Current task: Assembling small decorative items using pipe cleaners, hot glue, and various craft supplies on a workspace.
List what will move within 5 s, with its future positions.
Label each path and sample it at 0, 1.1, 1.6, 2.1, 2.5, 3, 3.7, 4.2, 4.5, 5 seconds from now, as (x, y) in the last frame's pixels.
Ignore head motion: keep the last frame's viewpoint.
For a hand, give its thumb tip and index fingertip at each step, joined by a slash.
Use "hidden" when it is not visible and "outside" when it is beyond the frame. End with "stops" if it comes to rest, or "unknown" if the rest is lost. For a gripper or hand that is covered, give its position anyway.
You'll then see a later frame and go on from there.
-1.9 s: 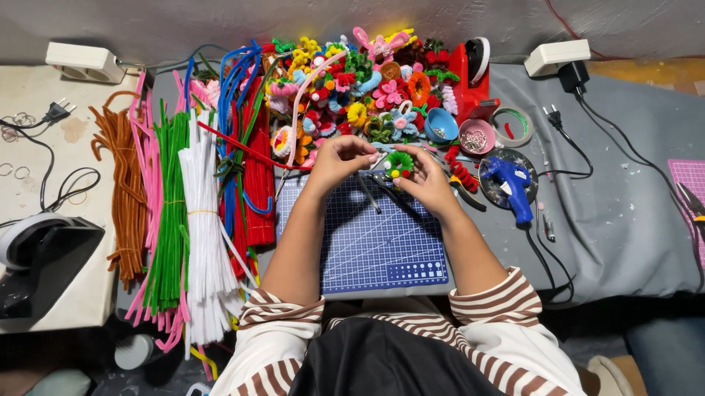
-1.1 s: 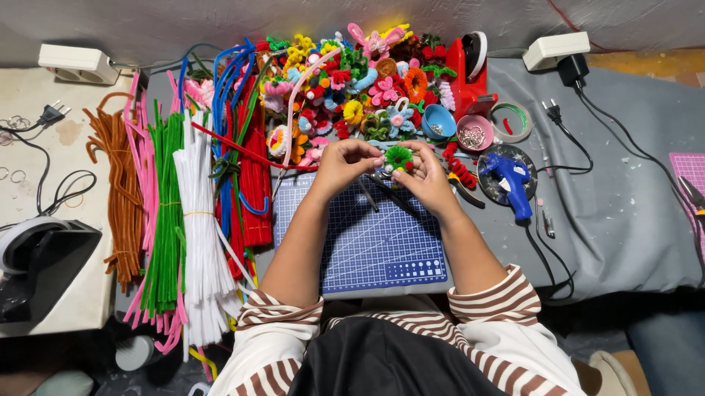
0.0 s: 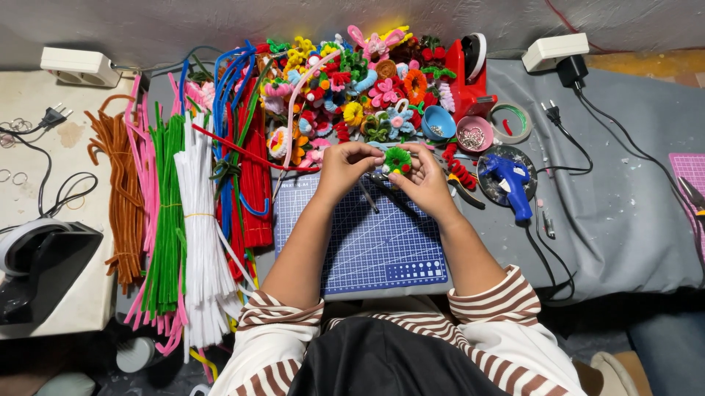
left hand: (384, 160)/(382, 151) (389, 174)/(379, 152) (386, 166)/(379, 142) (390, 171)/(383, 146) (392, 171)/(386, 143) (394, 173)/(393, 140) (394, 179)/(394, 153) (393, 174)/(393, 151) stops
right hand: (389, 176)/(399, 143) (389, 178)/(396, 146) (394, 174)/(398, 143) (386, 175)/(394, 142) (386, 178)/(393, 142) (390, 171)/(395, 148) (395, 172)/(394, 170) (395, 169)/(392, 165) (394, 170)/(392, 171) (393, 171)/(393, 171)

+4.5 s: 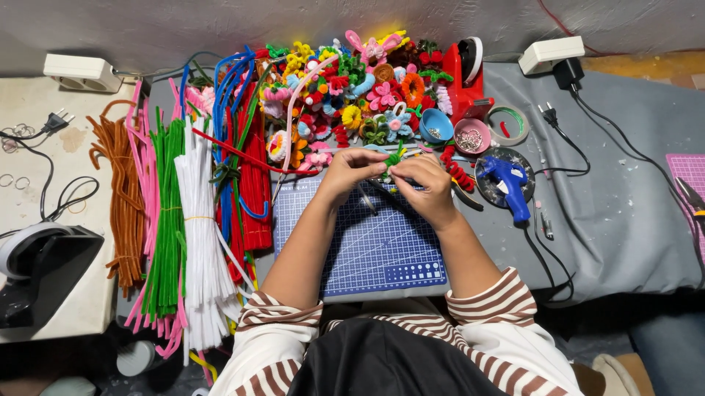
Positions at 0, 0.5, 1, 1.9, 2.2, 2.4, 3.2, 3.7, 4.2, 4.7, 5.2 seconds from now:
green pipe cleaner wreath with pom-poms: (393, 162) (392, 162) (391, 161) (386, 165) (384, 163) (365, 151) stops
left hand: (390, 167)/(388, 153) (392, 172)/(389, 154) (378, 155)/(382, 145) (386, 169)/(384, 153) (388, 169)/(386, 148) (369, 145)/(369, 133) (368, 146)/(363, 132) stops
right hand: (392, 172)/(391, 173) (392, 173)/(392, 173) (397, 163)/(404, 145) (387, 170)/(392, 151) (389, 167)/(394, 153) (409, 152)/(408, 139) (439, 129)/(436, 126) (444, 128)/(443, 124) (432, 130)/(432, 127) (441, 123)/(441, 113) (443, 119)/(439, 107)

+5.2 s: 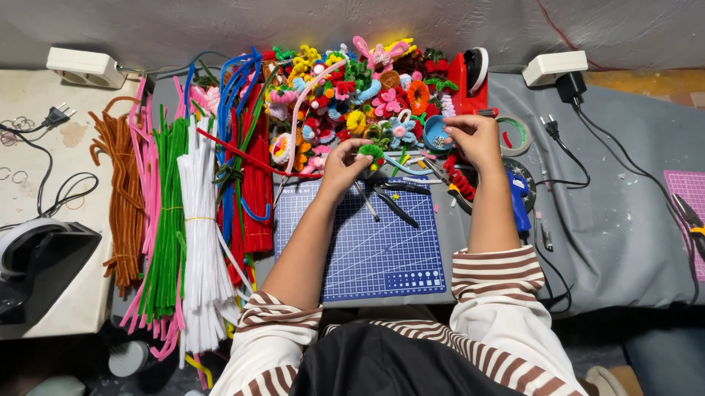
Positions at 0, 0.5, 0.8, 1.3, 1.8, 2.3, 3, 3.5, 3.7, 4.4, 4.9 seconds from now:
green pipe cleaner wreath with pom-poms: (371, 155) (371, 155) (372, 155) (377, 157) (376, 154) (371, 153) (375, 162) (375, 170) stops
tiny silver eye pin: (446, 130) (446, 123) (446, 121) (399, 135) (388, 144) (382, 147) (385, 152) hidden hidden hidden hidden
left hand: (371, 159)/(370, 142) (371, 159)/(369, 142) (372, 158)/(370, 140) (379, 159)/(376, 139) (378, 157)/(375, 135) (375, 151)/(370, 135) (378, 162)/(382, 141) (382, 180)/(381, 160) (385, 177)/(383, 159) (386, 170)/(385, 161) (382, 162)/(381, 156)
right hand: (447, 129)/(444, 117) (449, 124)/(443, 119) (447, 126)/(447, 115) (403, 143)/(399, 136) (386, 146)/(391, 136) (385, 151)/(383, 142) (390, 160)/(386, 150) (391, 172)/(387, 155) (388, 162)/(391, 146) (390, 165)/(394, 144) (386, 164)/(386, 141)

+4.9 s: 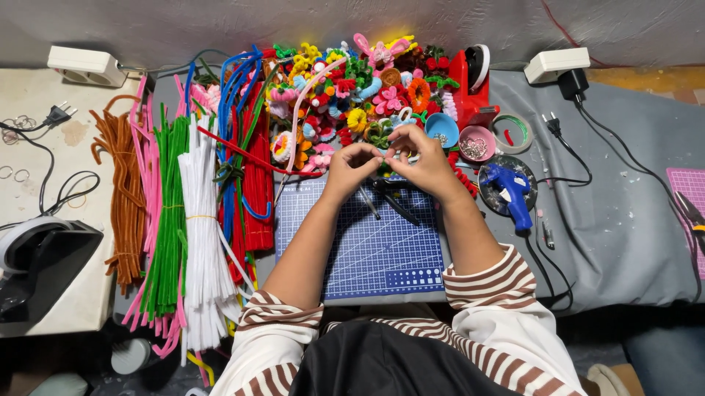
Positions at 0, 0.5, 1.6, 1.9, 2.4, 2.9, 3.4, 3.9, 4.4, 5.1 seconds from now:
tiny silver jump ring: hidden hidden hidden hidden hidden hidden (467, 133) (411, 149) (392, 152) (385, 152)
right hand: (387, 162)/(387, 139) (391, 147)/(394, 138) (388, 152)/(391, 156) (386, 153)/(389, 159) (407, 144)/(404, 141) (472, 144)/(473, 145) (469, 134)/(474, 131) (410, 152)/(413, 140) (391, 155)/(397, 143) (384, 152)/(393, 143)

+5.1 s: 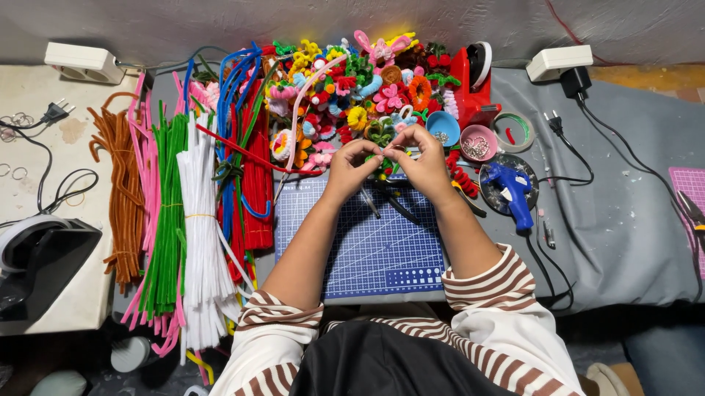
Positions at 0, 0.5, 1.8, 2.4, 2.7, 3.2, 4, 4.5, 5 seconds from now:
green pipe cleaner wreath with pom-poms: (381, 166) (381, 166) (368, 158) (375, 160) (378, 163) (379, 173) (387, 189) stops
pliers with yellow and black handles: (462, 191) (462, 191) (456, 186) (458, 171) (459, 165) (455, 161) (411, 164) stops
left hand: (383, 159)/(382, 156) (382, 159)/(381, 155) (370, 149)/(369, 146) (374, 151)/(374, 148) (378, 152)/(377, 149) (381, 159)/(380, 154) (399, 181)/(399, 175) (399, 181)/(401, 174) (399, 188)/(400, 183)
right hand: (383, 151)/(393, 142) (384, 155)/(394, 148) (467, 210)/(473, 205) (474, 175)/(476, 186) (475, 174)/(478, 184) (462, 167)/(453, 164) (397, 183)/(402, 178) stops

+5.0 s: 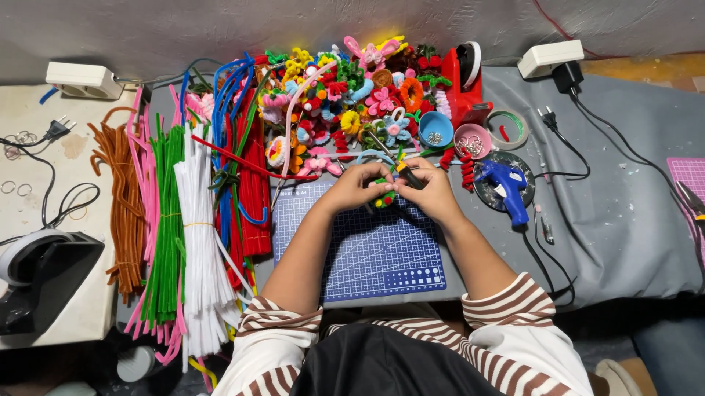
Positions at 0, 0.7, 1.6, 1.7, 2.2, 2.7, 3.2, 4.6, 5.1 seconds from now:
green pipe cleaner wreath with pom-poms: (383, 195) (384, 188) (358, 172) (358, 172) (358, 171) (359, 173) stops
pliers with yellow and black handles: (401, 165) (407, 159) (410, 175) (411, 175) (411, 175) (412, 176) (413, 174) (410, 182) (413, 175)
left hand: (393, 189)/(394, 184) (393, 185)/(396, 176) (367, 168)/(365, 160) stops
right hand: (392, 189)/(396, 183) (396, 180)/(400, 178) (414, 185)/(417, 179) (414, 185)/(417, 179) (414, 186)/(417, 175) (411, 188)/(418, 179) (415, 186)/(423, 179) (410, 193)/(417, 191) (413, 187)/(418, 180)

